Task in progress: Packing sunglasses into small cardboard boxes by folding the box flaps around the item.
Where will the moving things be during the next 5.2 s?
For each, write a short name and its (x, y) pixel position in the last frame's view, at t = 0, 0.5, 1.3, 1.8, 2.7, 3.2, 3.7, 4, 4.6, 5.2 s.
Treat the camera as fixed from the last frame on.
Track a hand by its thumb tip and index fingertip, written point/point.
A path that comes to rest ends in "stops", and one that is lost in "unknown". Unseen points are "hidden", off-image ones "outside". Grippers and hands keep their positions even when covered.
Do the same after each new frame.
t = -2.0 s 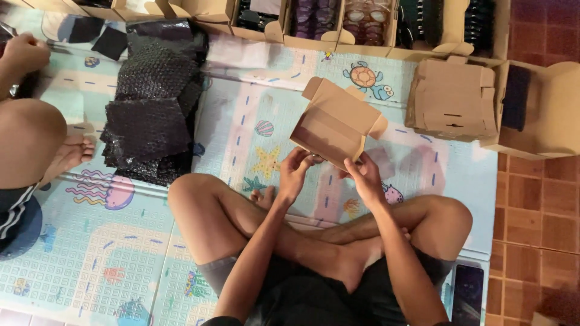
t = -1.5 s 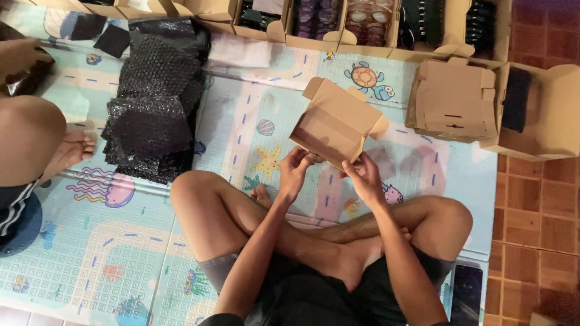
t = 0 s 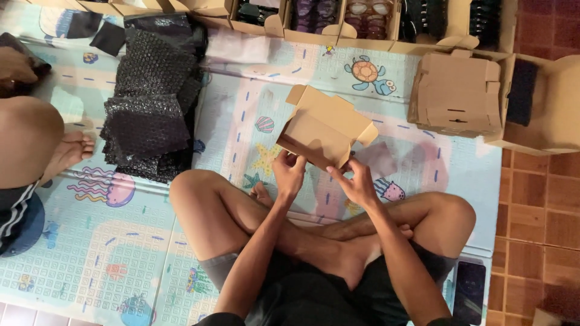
small brown cardboard box: (319, 137) (330, 129) (272, 128) (271, 129) (329, 154) (329, 154) (331, 152) (332, 154) stops
dark sunglasses in clear sleeve: hidden hidden (330, 155) (330, 156) (333, 150) (325, 155) (327, 161) (329, 166) stops
left hand: (303, 157)/(303, 150) (306, 146)/(293, 131) (261, 149)/(254, 160) (257, 149)/(255, 158) (292, 144)/(290, 134) (304, 148)/(301, 136) (313, 156)/(309, 141) (312, 161)/(308, 151) (303, 167)/(308, 160) (307, 167)/(308, 160)
right hand: (328, 168)/(337, 171) (342, 154)/(345, 155) (345, 166)/(350, 144) (344, 168)/(351, 162) (356, 156)/(360, 154) (342, 160)/(352, 144) (342, 168)/(346, 158) (345, 174)/(348, 162) (348, 173)/(349, 161) (346, 169)/(349, 160)

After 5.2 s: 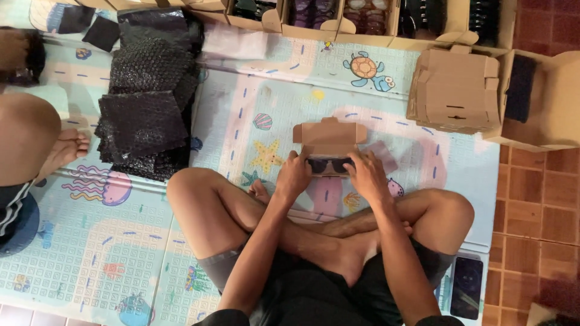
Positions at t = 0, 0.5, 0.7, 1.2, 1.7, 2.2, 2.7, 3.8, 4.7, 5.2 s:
small brown cardboard box: (329, 154) (331, 154) (330, 154) (329, 153) (331, 149) (331, 149) (334, 149) (341, 140) stops
dark sunglasses in clear sleeve: (329, 166) (331, 167) (329, 166) (329, 165) (330, 161) (330, 161) (333, 156) (337, 146) stops
left hand: (306, 164)/(307, 157) (313, 159)/(306, 157) (313, 159)/(308, 155) (315, 161)/(308, 160) (328, 179)/(305, 138) (306, 170)/(306, 146) (323, 166)/(308, 141) (319, 164)/(305, 133) (316, 157)/(299, 128) (316, 157)/(301, 132)
right hand: (345, 166)/(348, 157) (342, 184)/(347, 156) (349, 180)/(348, 158) (352, 179)/(348, 159) (350, 174)/(361, 139) (350, 176)/(356, 147) (351, 169)/(360, 143) (356, 164)/(375, 131) (355, 160)/(376, 129) (356, 160)/(373, 137)

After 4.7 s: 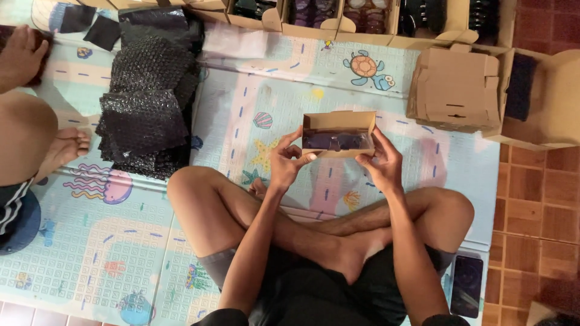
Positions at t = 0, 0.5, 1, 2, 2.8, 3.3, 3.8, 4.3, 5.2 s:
small brown cardboard box: (339, 135) (337, 139) (338, 137) (333, 148) (330, 154) stops
left hand: (315, 156)/(298, 127) (315, 155)/(300, 130) (315, 154)/(300, 136) (312, 152)/(305, 135) (317, 162)/(311, 145) (319, 161)/(310, 147) (320, 162)/(309, 147) (319, 164)/(310, 150) (326, 165)/(327, 165)
right hand: (355, 158)/(376, 128) (356, 158)/(372, 136) (354, 155)/(372, 133) (350, 157)/(362, 136) (337, 169)/(355, 153) (337, 165)/(344, 146) (337, 166)/(344, 147) (339, 167)/(344, 148) (347, 167)/(344, 150)

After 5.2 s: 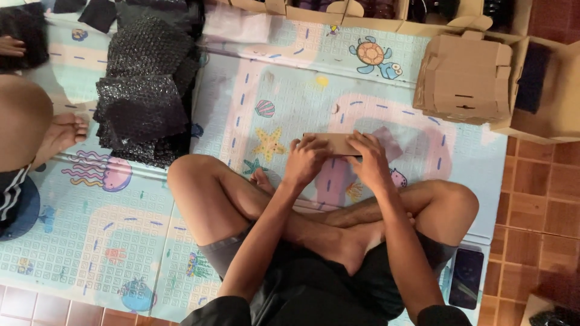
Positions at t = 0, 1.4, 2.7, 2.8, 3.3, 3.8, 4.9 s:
small brown cardboard box: (333, 144) (332, 144) (333, 146) (334, 145) (333, 147) (334, 144) (331, 157)
left hand: (329, 154)/(330, 155) (327, 158)/(330, 158) (316, 148)/(306, 140) (317, 149)/(305, 140) (325, 153)/(303, 141) (324, 149)/(305, 140) (324, 147)/(328, 142)
right hand: (350, 158)/(348, 140) (341, 160)/(341, 140) (348, 154)/(363, 149) (349, 154)/(363, 148) (347, 153)/(367, 149) (345, 151)/(363, 151) (328, 163)/(335, 177)

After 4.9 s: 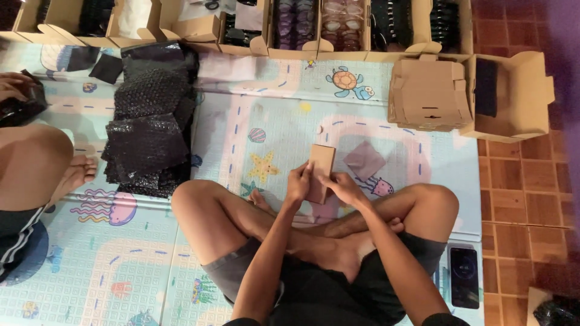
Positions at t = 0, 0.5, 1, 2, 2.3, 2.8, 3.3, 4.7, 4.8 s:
small brown cardboard box: (319, 172) (330, 165) (321, 161) (322, 172) (319, 171) (315, 173) (312, 174) (302, 169) (302, 169)
black bubble wrap piece: (147, 143) (147, 143) (147, 143) (147, 143) (147, 143) (147, 143) (147, 143) (150, 119) (146, 119)
left hand: (312, 163)/(315, 159) (319, 164)/(315, 154) (302, 159)/(288, 151) (300, 164)/(296, 159) (294, 167)/(288, 159) (188, 159)/(172, 147) (147, 147)/(144, 143) (155, 161)/(138, 147) (150, 160)/(133, 144)
right hand: (316, 177)/(324, 190) (334, 163)/(345, 154) (331, 166)/(346, 155) (336, 168)/(344, 159) (338, 167)/(345, 155) (333, 170)/(339, 158) (332, 172)/(334, 160) (152, 140)/(149, 132) (151, 139)/(148, 129)

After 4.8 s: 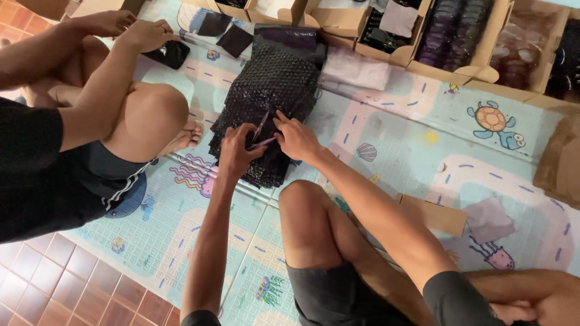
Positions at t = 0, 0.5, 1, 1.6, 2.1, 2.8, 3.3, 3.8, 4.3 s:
small brown cardboard box: (433, 216) (433, 216) (433, 216) (457, 216) (493, 224) (532, 215) (541, 206) (495, 189) (456, 191)
black bubble wrap piece: (272, 107) (293, 120) (383, 186) (385, 186) (387, 184) (454, 180) (446, 220) (460, 210) (460, 210)
purple-bladed scissors: (256, 139) (236, 127) (258, 132) (262, 142) stops
left hand: (266, 151)/(255, 130) (250, 132)/(235, 118) (298, 143)/(292, 137) (397, 241)/(407, 200) (394, 214)/(394, 207) (448, 204)/(450, 204) (434, 234)/(436, 222) (444, 237)/(445, 210) (427, 181)/(417, 170)
right hand: (277, 132)/(275, 120) (318, 139)/(316, 122) (442, 222)/(435, 201) (452, 248)/(478, 223) (489, 257)/(503, 231) (533, 239)/(530, 235) (524, 232)/(527, 228) (490, 222)/(515, 204) (470, 215)/(480, 182)

